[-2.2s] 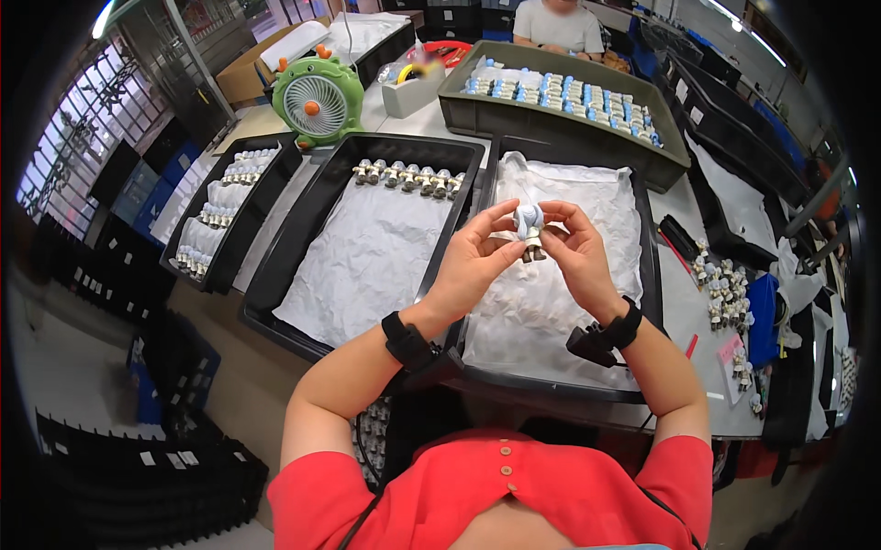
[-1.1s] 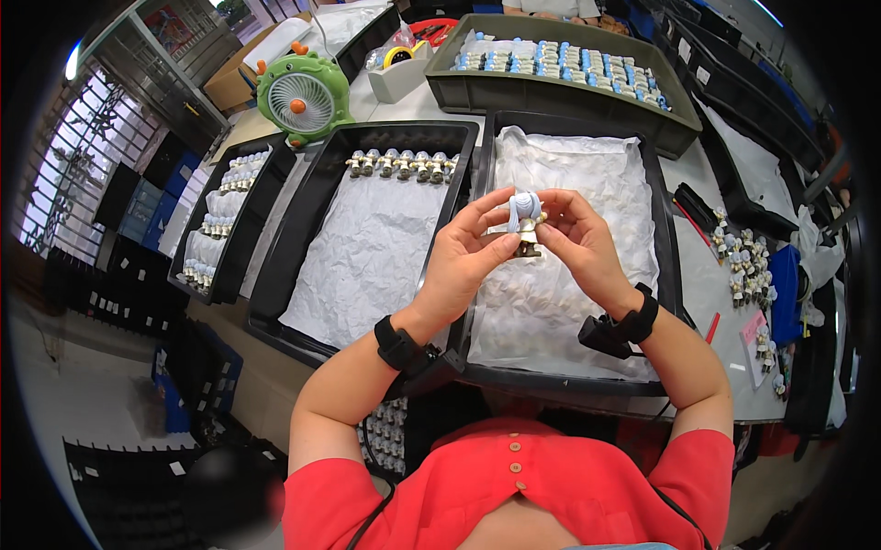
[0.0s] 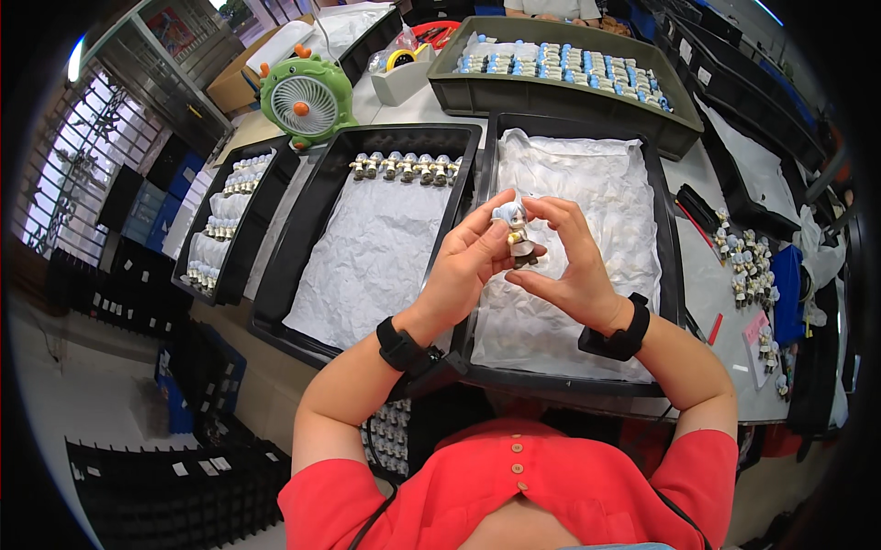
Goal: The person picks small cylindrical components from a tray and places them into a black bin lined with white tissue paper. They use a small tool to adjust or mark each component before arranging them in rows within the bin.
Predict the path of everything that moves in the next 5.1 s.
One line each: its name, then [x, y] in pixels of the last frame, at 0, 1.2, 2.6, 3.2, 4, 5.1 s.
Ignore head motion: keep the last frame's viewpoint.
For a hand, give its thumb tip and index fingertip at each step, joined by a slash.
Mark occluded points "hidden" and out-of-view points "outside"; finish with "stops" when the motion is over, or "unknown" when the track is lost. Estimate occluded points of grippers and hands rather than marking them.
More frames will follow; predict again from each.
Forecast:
small white-haired figurine: [518, 231] [524, 233] [511, 229] [416, 175] [452, 206] [504, 279]
left hand: [500, 220]/[511, 192] [499, 220]/[523, 198] [518, 235]/[515, 211] [414, 173]/[411, 165] [454, 211]/[449, 193] [511, 298]/[515, 272]
right hand: [519, 273]/[526, 204] [520, 273]/[529, 201] [520, 275]/[530, 190] [536, 243]/[545, 178] [527, 242]/[528, 212] [514, 246]/[510, 225]

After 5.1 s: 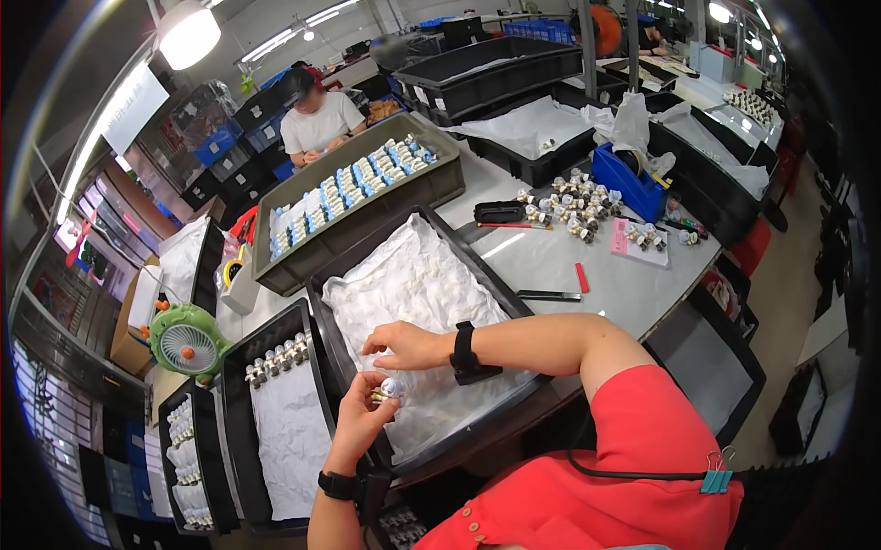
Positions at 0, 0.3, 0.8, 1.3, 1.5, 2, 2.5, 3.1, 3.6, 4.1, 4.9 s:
small white-haired figurine: [387, 392] [399, 397] [410, 412] [410, 409] [410, 408] [413, 413] stops
large white tissue sheet: [626, 124] [626, 124] [635, 120] [637, 99] [647, 85] [429, 162] [239, 466] [234, 492] [285, 506] [336, 548] [351, 506]
left hand: [397, 402]/[388, 383] [410, 407]/[401, 391] [417, 422]/[406, 404] [416, 422]/[405, 395] [416, 414]/[405, 386] [441, 389]/[371, 315] [255, 423]/[241, 406] [174, 520]/[155, 507] [210, 543]/[189, 540] outside/[202, 529] [297, 471]/[300, 472]
right hand: [379, 364]/[367, 352] [372, 326]/[364, 315] [600, 143]/[598, 122] [656, 88]/[670, 75] [675, 67]/[683, 58] [522, 174]/[485, 103] [353, 393]/[305, 371] [327, 387]/[318, 379] [315, 359]/[309, 358] [339, 407]/[290, 404] [330, 413]/[286, 385]

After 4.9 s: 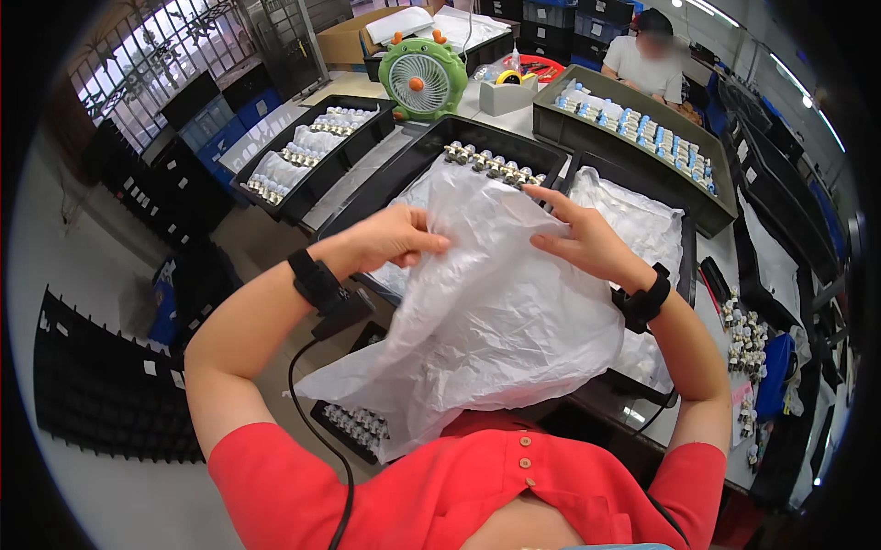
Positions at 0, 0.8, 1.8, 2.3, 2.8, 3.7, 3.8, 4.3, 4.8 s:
large white tissue sheet: [489, 316] [425, 255] [430, 241] [433, 240] [436, 246] [440, 246] [439, 247] [436, 242] [432, 240]
left hand: [448, 244]/[443, 246] [373, 157]/[362, 170] [448, 197]/[439, 156] [492, 205]/[484, 172] [490, 187]/[473, 161] [475, 169]/[457, 146] [468, 162]/[456, 142] [435, 146]/[434, 139] [428, 142]/[425, 139]
right hand: [537, 242]/[529, 188] [560, 208]/[568, 207] [548, 180]/[546, 179] [514, 164]/[513, 159] [526, 230]/[529, 219] [530, 218]/[530, 202] [529, 218]/[530, 203] [525, 217]/[532, 206] [539, 197]/[536, 194]

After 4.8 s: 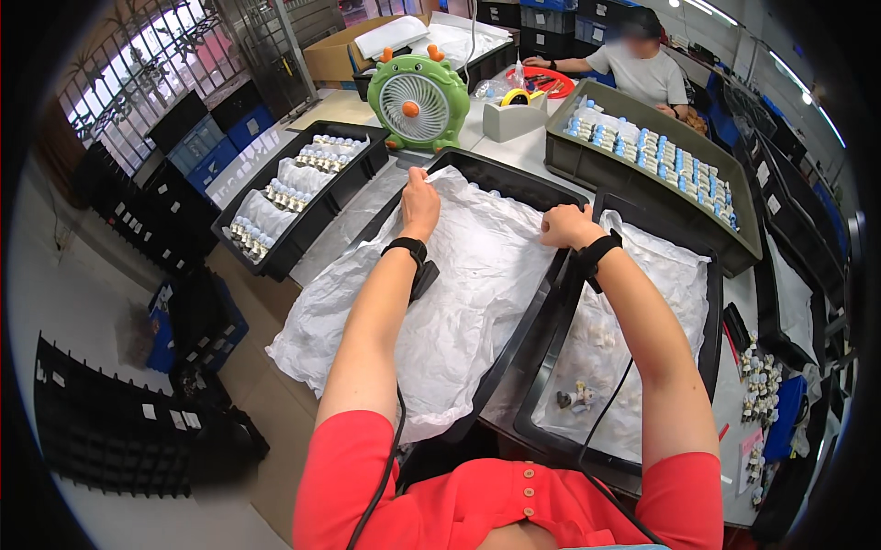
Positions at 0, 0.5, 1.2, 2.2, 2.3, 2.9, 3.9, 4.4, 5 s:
small white-haired figurine: [574, 399] [574, 399] [574, 399] [574, 399] [574, 399] [574, 399] [613, 334] [605, 322] [519, 210]
large white tissue sheet: [434, 300] [430, 299] [438, 299] [439, 304] [438, 308] [417, 272] stops
left hand: [426, 179]/[422, 176] [420, 184]/[417, 178] [476, 208]/[455, 163] [493, 301]/[505, 266] [491, 314]/[505, 278] [480, 357]/[500, 323] [601, 323]/[610, 283] [587, 333]/[603, 294] [523, 224]/[518, 219]
right hand: [552, 243]/[548, 236] [554, 244]/[553, 238] [554, 231]/[569, 223] [548, 233]/[551, 218] [553, 237]/[556, 220] [587, 400]/[585, 364] [597, 348]/[604, 315] [601, 335]/[611, 302] [622, 314]/[630, 282]

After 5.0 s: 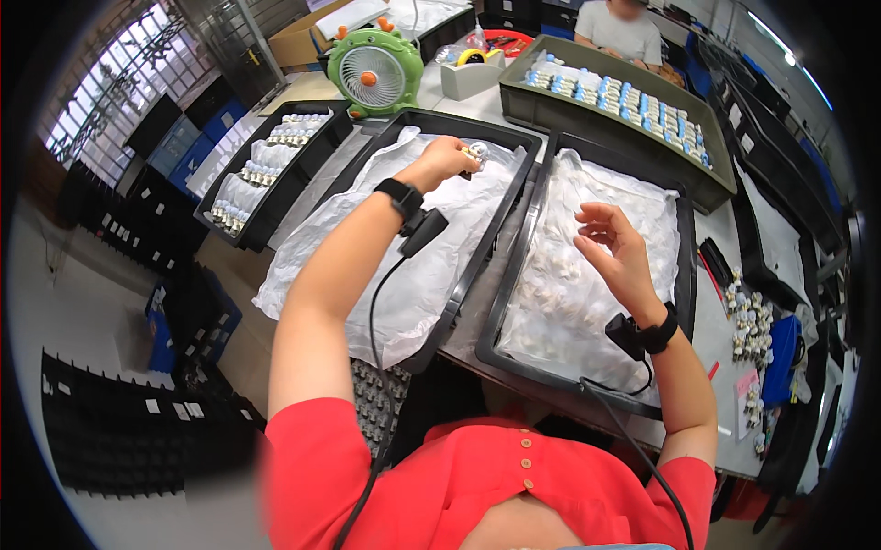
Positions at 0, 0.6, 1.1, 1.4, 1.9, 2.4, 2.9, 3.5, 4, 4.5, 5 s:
small white-haired figurine: [472, 155] [497, 203] [495, 206] [500, 202] [503, 197] [491, 199] hidden hidden [494, 199] stops
white tissue sheet: [589, 275] [589, 275] [589, 275] [589, 275] [589, 275] [589, 275] [590, 274] [592, 268] [594, 269] [596, 279] [600, 257]
left hand: [480, 170]/[476, 166] [500, 204]/[493, 200] [501, 206]/[493, 205] [506, 200]/[498, 202] [505, 205]/[495, 205] [498, 189]/[488, 180] [523, 246]/[530, 228] [567, 277]/[572, 257] [564, 265]/[563, 223] [560, 265]/[564, 232] [552, 261]/[560, 233]
right hand: [580, 240]/[584, 209] [583, 240]/[584, 215] [584, 240]/[581, 225] [584, 241]/[581, 227] [584, 241]/[580, 230] [584, 238]/[582, 228] [572, 283]/[574, 264] [595, 268]/[598, 259] [610, 230]/[617, 220] [626, 233]/[628, 230] [564, 270]/[560, 245]

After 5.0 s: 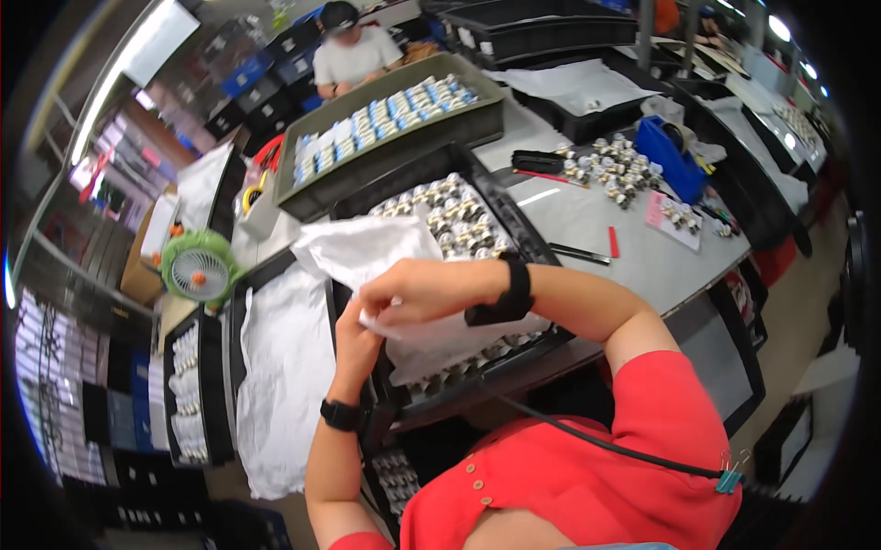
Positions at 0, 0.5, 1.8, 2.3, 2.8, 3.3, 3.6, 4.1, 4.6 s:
white tissue sheet: [399, 282] [462, 202] hidden [688, 130] stops
small white-haired figurine: hidden [414, 380] [414, 380] [414, 380] [414, 380] [414, 380] [414, 380] [421, 366] [383, 309]
left hand: [389, 309]/[377, 284] [357, 308]/[344, 271] [365, 305]/[365, 291] [386, 293]/[384, 279] [373, 279]/[375, 267] [306, 432]/[290, 416] [291, 401]/[274, 373] [367, 287]/[372, 272] [364, 294]/[360, 276]
right hand: [384, 316]/[366, 302] [490, 145]/[471, 134] [585, 58]/[567, 58] unknown

